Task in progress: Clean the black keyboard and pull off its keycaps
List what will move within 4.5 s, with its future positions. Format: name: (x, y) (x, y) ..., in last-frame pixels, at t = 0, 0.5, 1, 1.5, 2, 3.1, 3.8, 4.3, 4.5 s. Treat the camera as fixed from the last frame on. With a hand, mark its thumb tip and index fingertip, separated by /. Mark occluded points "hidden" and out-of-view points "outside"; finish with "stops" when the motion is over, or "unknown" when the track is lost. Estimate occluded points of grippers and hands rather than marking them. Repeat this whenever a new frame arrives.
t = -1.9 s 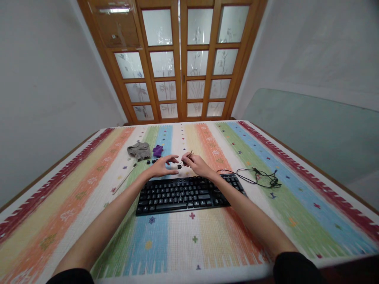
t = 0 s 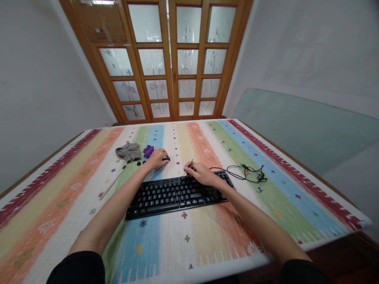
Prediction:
wire keycap puller: (190, 166) (189, 164) (190, 164) (192, 164) (192, 166) (194, 165) (189, 168) (181, 164) (181, 163)
left hand: (168, 161)/(168, 159) (166, 162)/(166, 159) (166, 162)/(166, 159) (157, 164)/(159, 158) (159, 162)/(161, 156) (160, 163)/(164, 156) (159, 162)/(163, 156) (167, 173)/(168, 170) (172, 181)/(172, 180)
right hand: (184, 168)/(187, 174) (183, 166)/(185, 173) (183, 165)/(185, 171) (185, 163)/(187, 171) (185, 167)/(186, 174) (186, 165)/(187, 172) (182, 170)/(184, 176) (175, 167)/(179, 172) (174, 165)/(181, 172)

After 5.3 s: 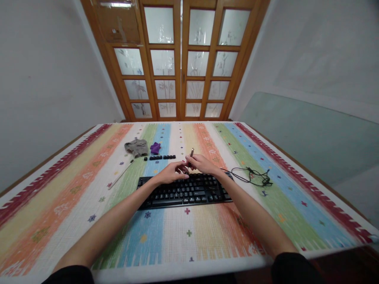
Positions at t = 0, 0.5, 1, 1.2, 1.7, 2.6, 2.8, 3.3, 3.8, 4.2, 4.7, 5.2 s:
wire keycap puller: (191, 156) (195, 156) (203, 154) (203, 156) (200, 162) (201, 163) (201, 163) (192, 163) (194, 155) (198, 155) stops
black keycap: (187, 171) (188, 171) (188, 162) (184, 158) (179, 156) (178, 155) (178, 155) (178, 156) (178, 155) (178, 155) (179, 155) hidden
black keycap: hidden hidden hidden hidden hidden hidden hidden hidden (191, 173) (191, 169) (191, 169) (190, 164)
left hand: (190, 178)/(190, 170) (190, 174)/(188, 172) (189, 164)/(188, 161) (184, 160)/(185, 158) (180, 159)/(181, 158) (178, 159)/(179, 157) (178, 158)/(179, 156) (178, 159)/(178, 156) (178, 159)/(178, 156) (183, 166)/(189, 155) (191, 175)/(195, 162) (190, 166)/(190, 161)
right hand: (185, 157)/(188, 166) (188, 157)/(191, 165) (198, 150)/(196, 160) (198, 154)/(197, 163) (194, 164)/(197, 171) (194, 165)/(195, 172) (194, 164)/(195, 171) (185, 166)/(188, 172) (187, 155)/(190, 165) (192, 154)/(193, 162) (194, 154)/(195, 163) (195, 153)/(195, 162)

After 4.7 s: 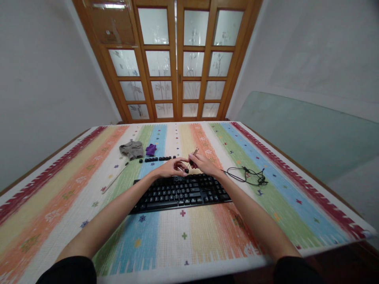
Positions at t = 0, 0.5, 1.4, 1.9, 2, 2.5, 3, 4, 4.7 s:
wire keycap puller: (194, 155) (195, 156) (199, 164) (190, 165) (190, 162) (193, 157) (194, 155) (198, 155) (201, 166)
black keycap: (186, 170) (185, 165) (177, 156) (176, 157) (176, 157) (176, 157) (177, 158) hidden hidden
black keycap: hidden hidden hidden hidden hidden (191, 174) (189, 171) (187, 165) (181, 155)
left hand: (186, 177)/(191, 163) (185, 167)/(186, 162) (177, 160)/(179, 158) (176, 160)/(178, 156) (176, 161)/(178, 156) (176, 161)/(178, 156) (177, 161)/(178, 159) (189, 169)/(190, 161) (181, 159)/(184, 155)
right hand: (189, 155)/(190, 164) (190, 154)/(191, 163) (192, 164)/(194, 171) (184, 168)/(187, 172) (184, 165)/(187, 169) (186, 157)/(190, 166) (187, 156)/(190, 164) (193, 154)/(193, 164) (195, 167)/(196, 173)

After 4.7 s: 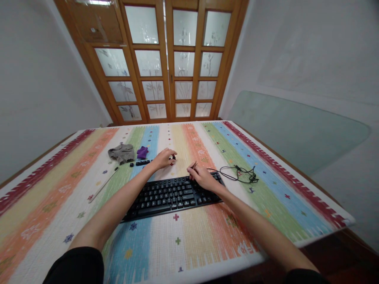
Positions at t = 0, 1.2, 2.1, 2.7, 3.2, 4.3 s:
wire keycap puller: (193, 167) (191, 156) (188, 159) (193, 159) (193, 160) (196, 162)
black keycap: hidden (186, 171) (180, 171) (178, 159) stops
left hand: (173, 161)/(177, 157) (172, 161)/(175, 157) (182, 177)/(182, 170) (178, 162)/(179, 161) (176, 160)/(176, 159) (144, 155)/(143, 161)
right hand: (187, 168)/(189, 175) (187, 153)/(187, 163) (185, 158)/(184, 167) (188, 158)/(187, 167) (189, 160)/(188, 169) (191, 163)/(191, 170)

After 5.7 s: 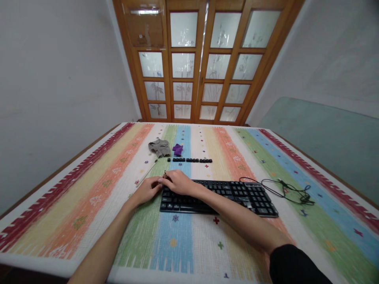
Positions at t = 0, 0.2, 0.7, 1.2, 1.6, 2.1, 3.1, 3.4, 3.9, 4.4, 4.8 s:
wire keycap puller: (165, 175) (167, 168) (170, 163) (174, 164) (176, 165) (180, 164) (169, 173) (170, 165) (182, 161) (188, 159) (188, 162)
black keycap: hidden hidden (165, 181) (165, 180) (166, 179) (168, 178) (167, 164) stops
left hand: (164, 184)/(166, 185) (164, 185)/(166, 184) (167, 185)/(167, 182) (167, 184)/(166, 181) (168, 184)/(166, 180) (169, 181)/(168, 177) (166, 167)/(168, 164) (166, 166)/(169, 161) (168, 162)/(168, 160) (177, 173)/(176, 166) (174, 172)/(173, 167)
right hand: (158, 180)/(163, 182) (158, 173)/(164, 179) (163, 164)/(166, 174) (166, 165)/(170, 176) (169, 166)/(171, 175) (173, 165)/(174, 174) (161, 179)/(166, 179) (164, 168)/(167, 175) (177, 159)/(176, 167) (185, 157)/(179, 165) (182, 162)/(181, 172)

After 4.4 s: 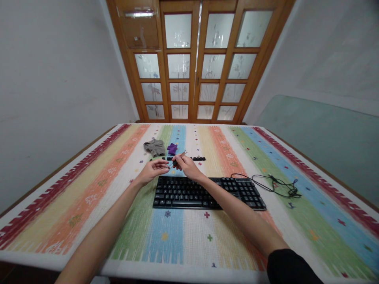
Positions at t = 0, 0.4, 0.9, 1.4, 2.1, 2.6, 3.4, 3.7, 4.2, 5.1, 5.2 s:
wire keycap puller: (179, 157) (179, 160) (175, 170) (168, 165) (178, 158) (182, 158) (179, 168) (174, 173) (174, 163) (186, 158) (186, 158)
black keycap: (168, 166) (167, 168) (164, 160) (164, 161) (165, 162) hidden hidden hidden hidden hidden hidden
black keycap: hidden hidden hidden hidden (172, 172) (173, 170) (167, 159) (167, 160) (168, 161) hidden hidden
left hand: (169, 171)/(169, 165) (166, 170)/(166, 166) (164, 163)/(165, 159) (165, 163)/(168, 163) (162, 165)/(166, 161) (176, 175)/(178, 164) (169, 162)/(168, 161) (168, 164)/(169, 162) (168, 163)/(170, 163) (179, 175)/(181, 160) (179, 174)/(180, 160)
right hand: (176, 156)/(172, 163) (173, 160)/(173, 170) (168, 173)/(168, 178) (160, 169)/(164, 174) (173, 157)/(173, 165) (177, 158)/(177, 166) (173, 171)/(174, 177) (168, 175)/(169, 179) (169, 164)/(170, 172) (181, 157)/(179, 164) (182, 157)/(180, 164)

